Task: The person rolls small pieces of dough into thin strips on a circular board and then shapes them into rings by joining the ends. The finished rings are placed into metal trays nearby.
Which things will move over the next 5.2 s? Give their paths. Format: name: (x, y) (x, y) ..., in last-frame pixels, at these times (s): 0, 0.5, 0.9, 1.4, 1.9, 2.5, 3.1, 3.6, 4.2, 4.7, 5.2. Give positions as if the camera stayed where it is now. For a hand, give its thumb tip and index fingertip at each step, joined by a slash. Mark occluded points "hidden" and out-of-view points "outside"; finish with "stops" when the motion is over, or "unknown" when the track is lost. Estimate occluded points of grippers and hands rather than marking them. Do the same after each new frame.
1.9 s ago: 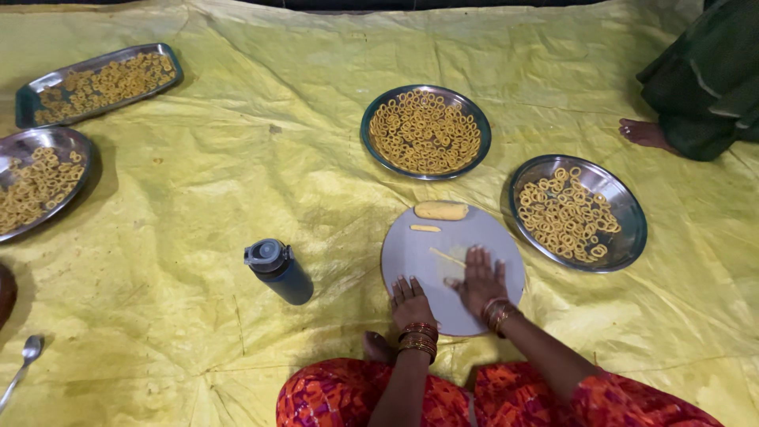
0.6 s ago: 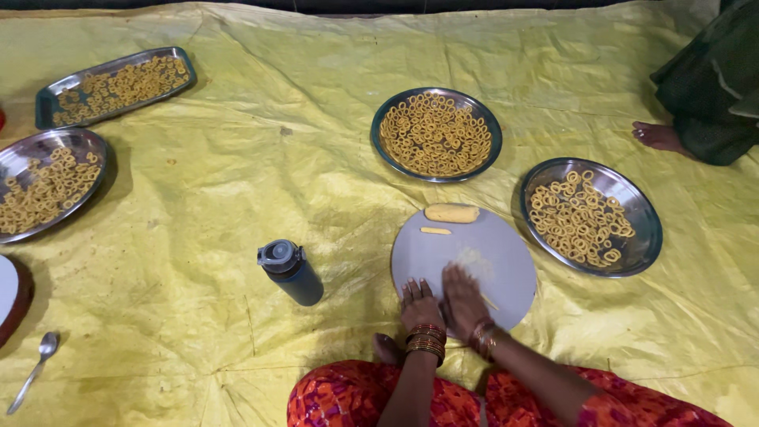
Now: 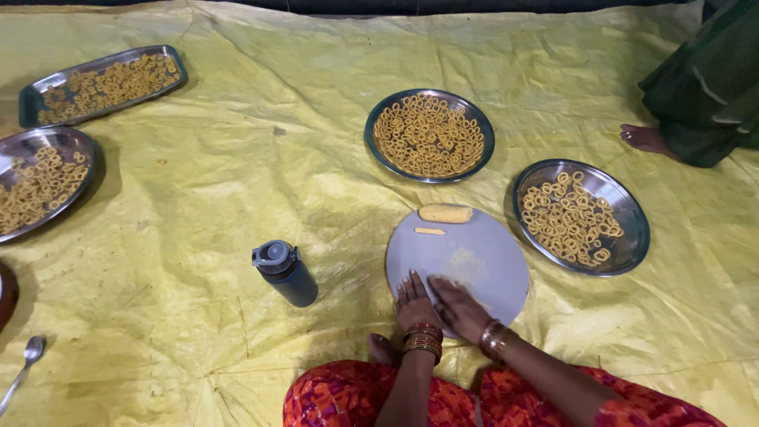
long thin dough strip: (454, 295) (462, 282) (466, 272) (462, 279) (464, 285) (461, 284) (460, 283) (460, 281) (459, 283) (458, 270) (460, 264)
left hand: (438, 307)/(410, 269) (447, 328)/(408, 273) (446, 333)/(408, 278) (428, 305)/(409, 278) (414, 298)/(412, 277) (414, 294)/(413, 276) (415, 301)/(413, 276) (410, 290)/(403, 268) (424, 332)/(398, 272) (408, 314)/(402, 275) (406, 313)/(401, 276)
right hand: (437, 307)/(430, 278) (494, 291)/(485, 281) (452, 295)/(473, 259) (451, 310)/(470, 274) (456, 325)/(473, 285) (452, 328)/(468, 286) (436, 320)/(451, 281) (434, 319)/(453, 278) (435, 322)/(454, 280) (422, 282)/(441, 248) (424, 268)/(448, 239)

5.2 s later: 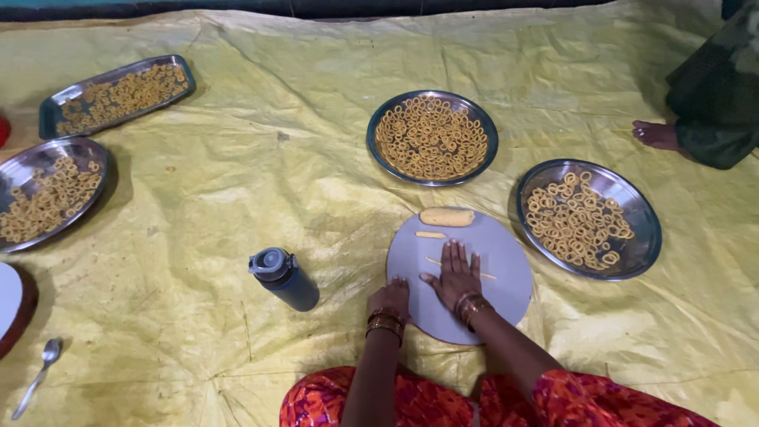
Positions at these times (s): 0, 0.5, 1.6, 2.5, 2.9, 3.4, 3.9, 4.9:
long thin dough strip: (460, 268) (461, 268) (456, 274) (452, 280) (448, 290) (453, 290) (456, 270) (461, 266)
left hand: (407, 316)/(402, 278) (411, 320)/(403, 276) (403, 300)/(404, 278) (406, 325)/(402, 275) (407, 321)/(401, 276) (412, 324)/(403, 277) (410, 322)/(398, 273) (399, 296)/(396, 278)
right hand: (423, 271)/(448, 242) (423, 272)/(447, 245) (413, 291)/(421, 256) (417, 301)/(431, 262) (414, 327)/(423, 283) (421, 328)/(438, 284) (431, 294)/(452, 256) (447, 281)/(467, 246)

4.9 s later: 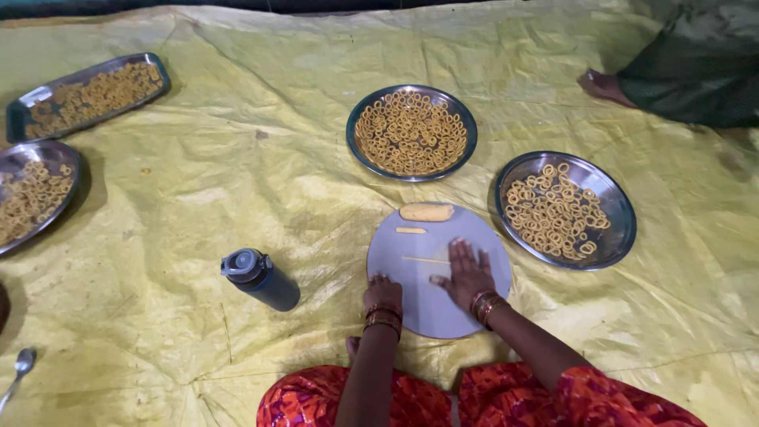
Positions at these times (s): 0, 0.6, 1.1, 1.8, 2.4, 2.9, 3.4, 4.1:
right hand: (432, 276)/(452, 240) (439, 272)/(465, 242) (446, 276)/(466, 242) (449, 266)/(475, 234) (450, 257)/(475, 229) (437, 284)/(458, 250) (434, 315)/(451, 277) (416, 311)/(433, 270)

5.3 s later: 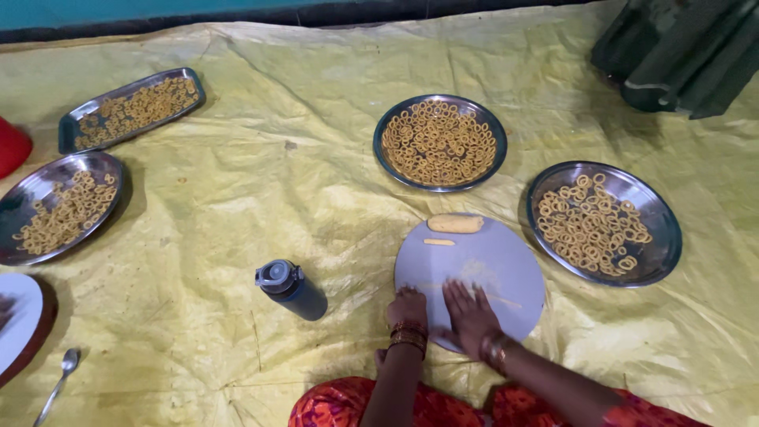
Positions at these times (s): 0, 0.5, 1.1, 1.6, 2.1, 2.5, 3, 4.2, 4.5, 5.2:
long thin dough strip: (471, 293) (471, 293) (470, 306) (460, 301) (465, 292) (465, 288) (462, 287) (465, 291) (463, 314) (468, 292)
left hand: (415, 299)/(413, 285) (413, 295)/(413, 284) (408, 296)/(408, 281) (387, 264)/(391, 269) (387, 254)/(390, 254) (385, 259)/(381, 264) (391, 257)/(371, 255) (397, 254)/(382, 253) (395, 253)/(386, 256) (394, 252)/(389, 254)
right hand: (433, 329)/(448, 284) (436, 337)/(445, 294) (427, 347)/(437, 304) (408, 327)/(429, 290) (403, 300)/(420, 262) (405, 298)/(418, 260) (405, 296)/(416, 258) (414, 291)/(440, 257) (404, 340)/(427, 296) (410, 299)/(430, 264)

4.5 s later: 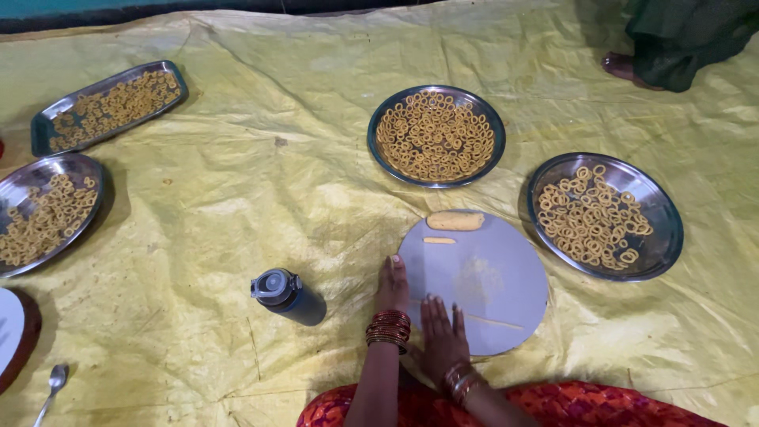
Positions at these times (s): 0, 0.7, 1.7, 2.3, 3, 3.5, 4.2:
long thin dough strip: (465, 316) (469, 293) (467, 284) (468, 285) (467, 295) (468, 288) (467, 301)
right hand: (407, 344)/(428, 299) (411, 302)/(430, 265) (420, 295)/(417, 259) (415, 290)/(417, 257) (417, 317)/(425, 272) (411, 294)/(435, 260) (419, 318)/(444, 280)

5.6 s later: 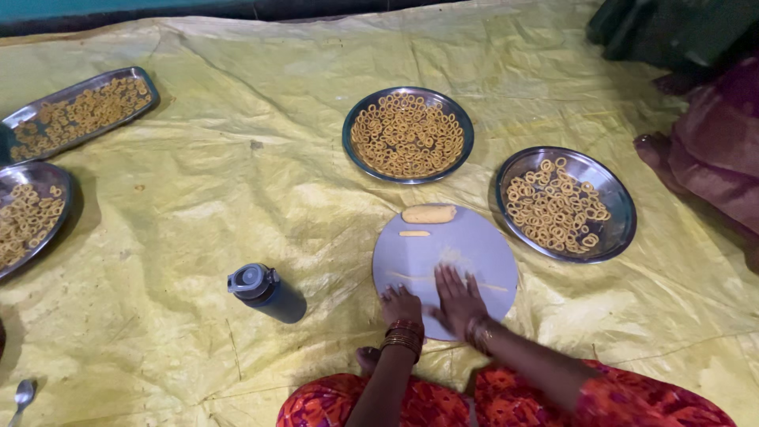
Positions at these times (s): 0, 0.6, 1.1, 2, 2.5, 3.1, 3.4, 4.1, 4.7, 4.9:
long thin dough strip: (448, 282) (450, 274) (451, 284) (453, 268) (455, 263) (457, 262) (459, 277) (459, 256) (447, 259) (441, 260)
left hand: (418, 341)/(405, 294) (403, 309)/(395, 287) (412, 332)/(395, 286) (416, 340)/(395, 283) (416, 338)/(395, 282) (423, 323)/(394, 282) (402, 302)/(393, 284) (395, 259)/(398, 252) (376, 262)/(382, 260) (377, 267)/(379, 258)
right hand: (424, 307)/(438, 268) (437, 299)/(454, 261) (449, 325)/(462, 282) (456, 296)/(473, 258) (460, 288)/(479, 251) (468, 285)/(488, 247) (478, 304)/(493, 264) (495, 280)/(517, 243) (500, 275)/(516, 241) (478, 280)/(490, 247)

